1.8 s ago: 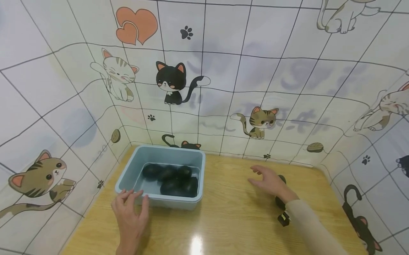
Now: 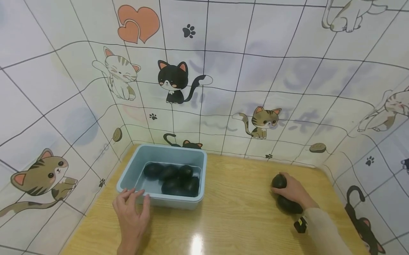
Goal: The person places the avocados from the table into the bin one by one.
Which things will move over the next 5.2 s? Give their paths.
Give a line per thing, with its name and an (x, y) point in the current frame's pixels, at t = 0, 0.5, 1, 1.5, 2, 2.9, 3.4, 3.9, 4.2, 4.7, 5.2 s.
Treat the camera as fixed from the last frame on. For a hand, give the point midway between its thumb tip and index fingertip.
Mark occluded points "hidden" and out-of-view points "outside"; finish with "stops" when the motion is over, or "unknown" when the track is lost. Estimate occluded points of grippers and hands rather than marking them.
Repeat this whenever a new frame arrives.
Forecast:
dark green avocado: (279, 182) (279, 182) (276, 181) (269, 177) (264, 176) (251, 174) (246, 173) (240, 171) (234, 170) (225, 169) (217, 167)
right hand: (279, 181) (278, 181) (275, 179) (268, 176) (262, 175) (249, 174) (244, 173) (237, 171) (231, 170) (223, 169) (213, 168)

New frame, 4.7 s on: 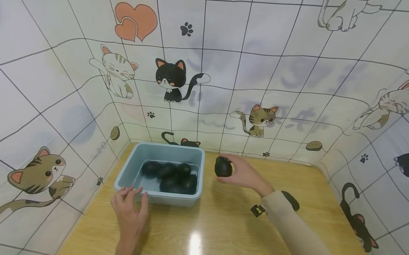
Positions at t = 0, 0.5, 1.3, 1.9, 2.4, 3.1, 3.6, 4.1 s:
dark green avocado: (223, 167) (214, 165) (199, 167) (189, 170) (180, 167) (175, 165) (178, 171) (178, 171)
right hand: (220, 167) (211, 166) (197, 168) (186, 170) (177, 168) (174, 166) (176, 163) (186, 163)

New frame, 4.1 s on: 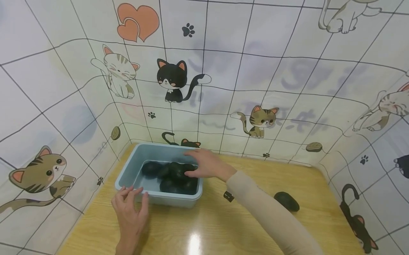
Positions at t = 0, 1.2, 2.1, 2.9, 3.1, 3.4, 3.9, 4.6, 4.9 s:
right hand: (187, 163) (216, 165) (239, 174) (251, 181) (253, 182) (259, 183) (269, 186) (282, 197) (284, 198)

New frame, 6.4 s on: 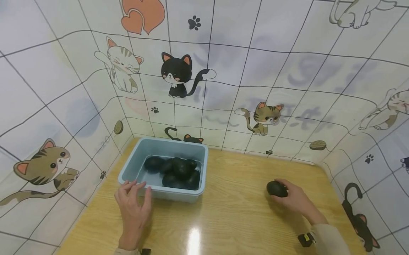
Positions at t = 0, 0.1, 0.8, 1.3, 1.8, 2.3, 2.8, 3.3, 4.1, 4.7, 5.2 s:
dark green avocado: (277, 189) (276, 188) (265, 181) (253, 173) (245, 169) (238, 166) (230, 162) (226, 159) (212, 160) (201, 163) (190, 167)
right hand: (275, 189) (274, 188) (262, 180) (251, 172) (244, 167) (236, 165) (228, 162) (224, 159) (210, 160) (199, 163) (189, 167)

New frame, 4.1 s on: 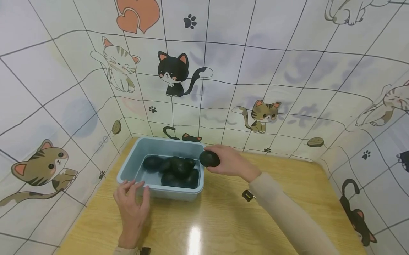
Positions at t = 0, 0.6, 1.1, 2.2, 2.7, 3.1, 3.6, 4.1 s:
dark green avocado: (210, 159) (199, 162) (188, 166) (170, 167) (146, 181) stops
right hand: (208, 159) (197, 162) (187, 166) (170, 167) (172, 165) (174, 165) (181, 164) unknown

